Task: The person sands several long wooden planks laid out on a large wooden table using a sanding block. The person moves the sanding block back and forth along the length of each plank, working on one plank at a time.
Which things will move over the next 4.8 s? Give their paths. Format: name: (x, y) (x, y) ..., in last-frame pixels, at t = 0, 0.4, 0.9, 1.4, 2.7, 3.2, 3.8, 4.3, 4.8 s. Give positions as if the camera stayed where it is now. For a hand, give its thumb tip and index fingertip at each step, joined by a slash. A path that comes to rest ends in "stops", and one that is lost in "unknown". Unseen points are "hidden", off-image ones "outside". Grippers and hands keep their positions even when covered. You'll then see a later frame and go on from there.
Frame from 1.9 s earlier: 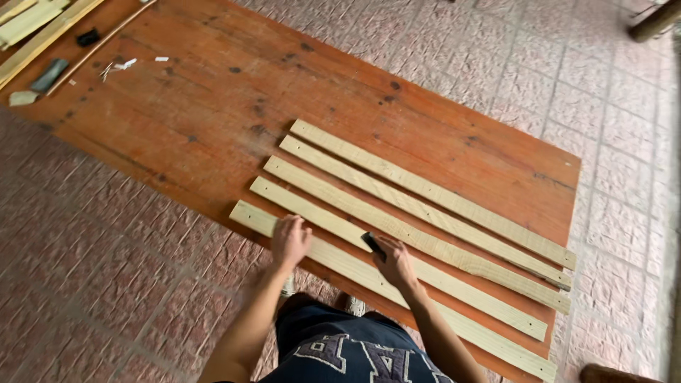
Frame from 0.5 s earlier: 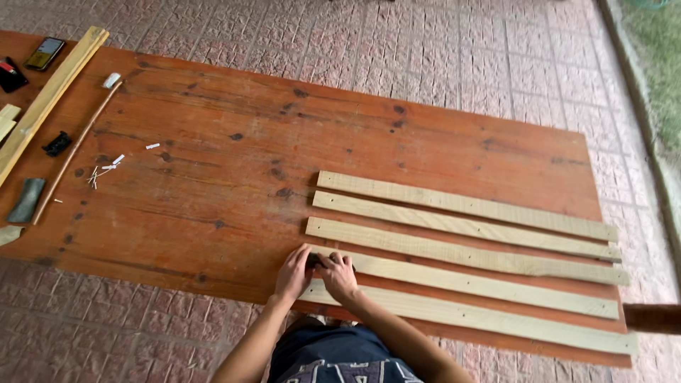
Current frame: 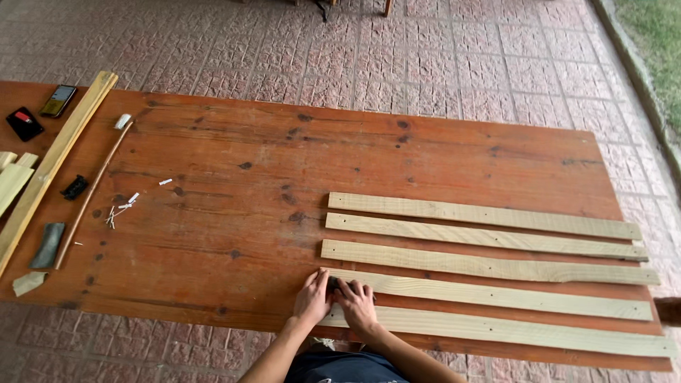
dark sanding block: (343, 287) (344, 291) (337, 286) (346, 287) (365, 290) (362, 292) (367, 287) (359, 287) (360, 284)
left hand: (331, 293)/(327, 269) (328, 296)/(328, 270) (323, 291)/(323, 267) (333, 292)/(333, 271) (337, 294)/(334, 273) (337, 292)/(334, 273) (343, 298)/(340, 279) stops
right hand: (344, 301)/(335, 289) (337, 304)/(331, 289) (336, 299)/(331, 287) (342, 297)/(336, 289) (367, 303)/(357, 294) (366, 307)/(357, 296) (373, 305)/(362, 293) (364, 303)/(354, 292) (363, 298)/(354, 289)

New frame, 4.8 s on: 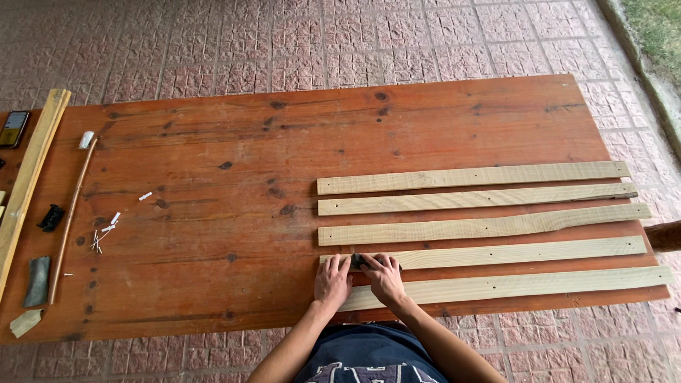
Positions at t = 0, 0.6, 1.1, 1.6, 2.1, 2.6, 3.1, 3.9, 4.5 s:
right hand: (371, 276)/(360, 268) (371, 277)/(360, 268) (376, 272)/(365, 263) (383, 272)/(371, 262) (387, 278)/(373, 269) (384, 281)/(372, 273) (374, 274)/(364, 266) (383, 280)/(371, 271) (385, 278)/(372, 268)

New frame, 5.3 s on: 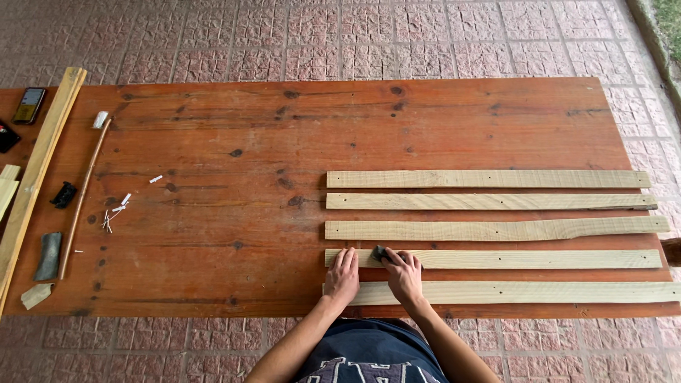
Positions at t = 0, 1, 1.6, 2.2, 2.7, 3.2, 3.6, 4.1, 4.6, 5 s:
dark sanding block: (387, 256) (388, 254) (390, 256) (398, 257) (391, 260) (389, 259) (400, 253) (404, 253) (401, 259) (394, 253)
left hand: (355, 272)/(356, 255) (355, 272)/(361, 258) (357, 278)/(361, 254) (368, 273)/(366, 253) (372, 276)/(366, 255) (377, 281)/(366, 253) (385, 294)/(367, 252) (385, 289)/(369, 252) (385, 287)/(378, 259) (388, 289)/(377, 260)
right hand: (393, 272)/(383, 261) (391, 268)/(381, 258) (396, 273)/(385, 260) (403, 274)/(393, 262) (398, 275)/(387, 266) (395, 275)/(383, 265) (406, 268)/(394, 258) (407, 266)/(397, 258) (408, 273)/(396, 264) (398, 267)/(388, 259)

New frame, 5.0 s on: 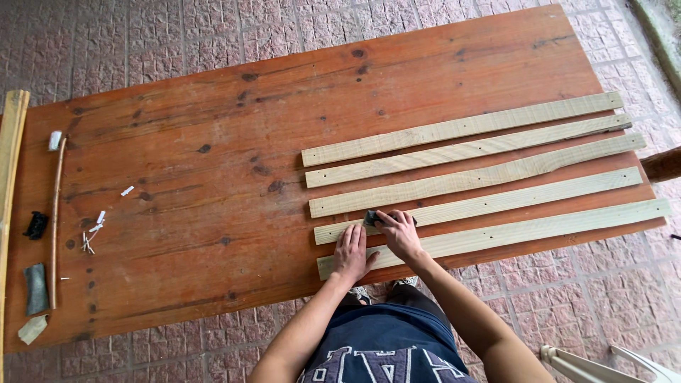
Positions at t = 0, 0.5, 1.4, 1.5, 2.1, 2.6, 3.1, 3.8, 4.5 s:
dark sanding block: (380, 218) (394, 217) (391, 219) (392, 222) (397, 221) (408, 214) (412, 216) stops
left hand: (380, 254)/(364, 228) (389, 246)/(371, 223) (394, 241)/(374, 220) (396, 242)/(374, 220) (397, 242)/(374, 221) (397, 241)/(374, 222) (402, 242)/(379, 221) (406, 239)/(379, 218) (409, 237)/(379, 218)
right hand: (386, 231)/(375, 225) (401, 230)/(389, 223) (398, 233)/(386, 227) (399, 235)/(386, 229) (404, 233)/(391, 228) (413, 227)/(402, 221) (417, 227)/(407, 224) (419, 225)/(408, 218) (419, 224)/(409, 217)

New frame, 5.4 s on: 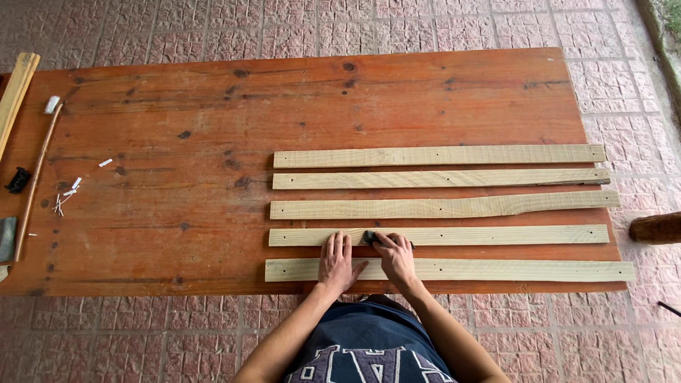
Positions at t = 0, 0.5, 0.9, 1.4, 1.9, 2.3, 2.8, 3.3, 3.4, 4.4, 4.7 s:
dark sanding block: (379, 239) (375, 241) (384, 233) (389, 234) (390, 239) (382, 237) (394, 235) (407, 234) (403, 233) (413, 238) (404, 234)
left hand: (370, 263)/(348, 238) (371, 260)/(348, 234) (374, 255)/(349, 234) (374, 257)/(349, 234) (366, 253)/(349, 236) (367, 252)/(348, 235) (378, 248)/(366, 240) (378, 242)/(365, 242) (379, 243)/(365, 242) (400, 245)/(377, 235) (404, 246)/(376, 235)
right hand: (384, 252)/(374, 245) (379, 253)/(369, 247) (387, 245)/(378, 239) (391, 249)/(382, 239) (394, 254)/(385, 244) (388, 253)/(376, 243) (400, 249)/(388, 240) (411, 245)/(402, 239) (407, 244)/(398, 238) (419, 251)/(408, 244) (407, 245)/(398, 238)

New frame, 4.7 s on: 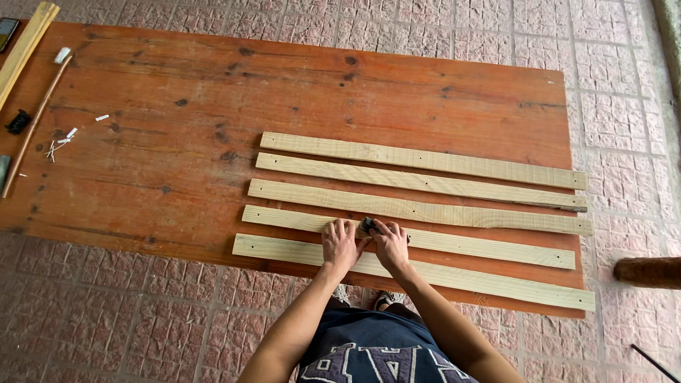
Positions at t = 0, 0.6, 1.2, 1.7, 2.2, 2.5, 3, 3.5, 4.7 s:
dark sanding block: (377, 229) (378, 229) (385, 233) (392, 236) (388, 240) (385, 232) (394, 236) (401, 238) (405, 241)
left hand: (371, 239)/(348, 224) (363, 225)/(350, 227) (369, 232)/(352, 224) (370, 236)/(351, 224) (354, 239)/(351, 223) (353, 240)/(350, 224) (365, 245)/(359, 233) (374, 244)/(367, 232) (393, 252)/(373, 227)
right hand: (378, 240)/(370, 232) (379, 242)/(371, 236) (386, 245)/(379, 237) (395, 247)/(386, 242) (393, 252)/(383, 246) (387, 244)/(378, 236) (398, 251)/(388, 242) (405, 252)/(395, 244) (410, 254)/(400, 246)

